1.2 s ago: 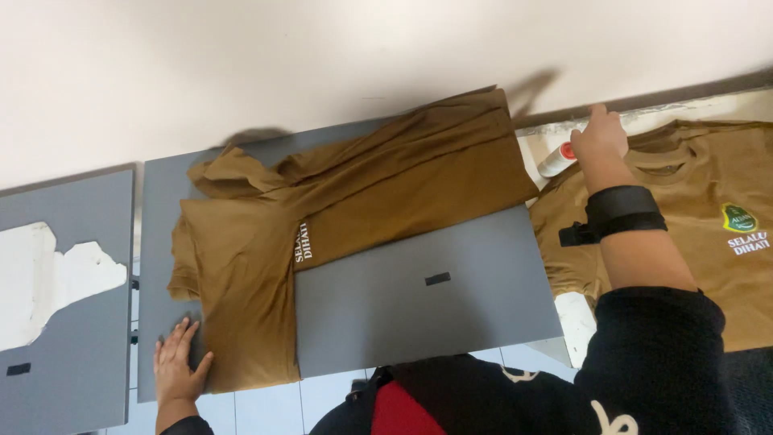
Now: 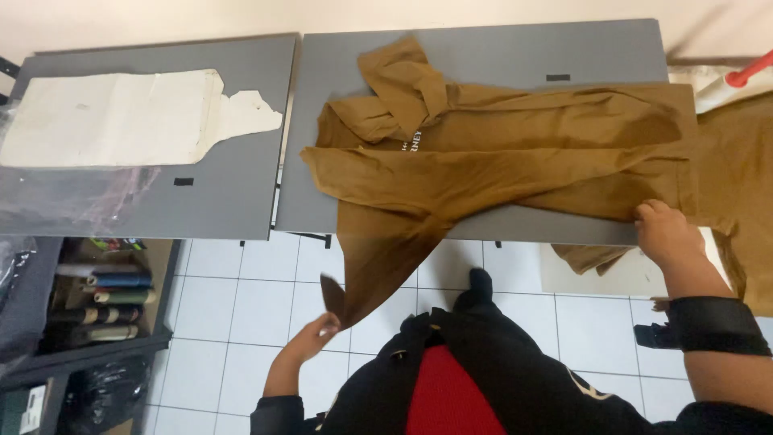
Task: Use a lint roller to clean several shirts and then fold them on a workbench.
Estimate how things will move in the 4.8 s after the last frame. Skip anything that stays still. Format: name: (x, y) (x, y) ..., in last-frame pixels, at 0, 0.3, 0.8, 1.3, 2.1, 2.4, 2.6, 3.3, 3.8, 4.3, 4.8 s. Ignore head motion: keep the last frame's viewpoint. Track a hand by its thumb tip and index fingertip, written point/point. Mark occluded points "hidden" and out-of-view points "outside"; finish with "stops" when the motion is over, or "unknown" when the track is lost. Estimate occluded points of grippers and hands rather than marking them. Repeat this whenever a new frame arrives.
brown T-shirt with yellow 26 print: (495, 163) (491, 156) (477, 184) (490, 183) (493, 196) (489, 197) (494, 181) (493, 169) (494, 158) (530, 138) (513, 137)
left hand: (335, 328)/(335, 324) (320, 267)/(322, 254) (332, 187)/(303, 164) (303, 254)/(309, 239) (387, 210)/(369, 171) (363, 181)/(358, 139) (360, 136)/(358, 94) (343, 60)/(345, 54) (357, 26)/(350, 0) (359, 183)/(365, 132) (358, 193)/(360, 147)
right hand: (638, 224)/(636, 214) (642, 223)/(643, 215) (656, 180)/(649, 148) outside/(768, 259) (610, 213)/(611, 188) (613, 184)/(605, 141) (608, 141)/(598, 99) (593, 103)/(582, 63) (579, 135)/(576, 103) (545, 224)/(559, 189) (560, 222)/(570, 194)

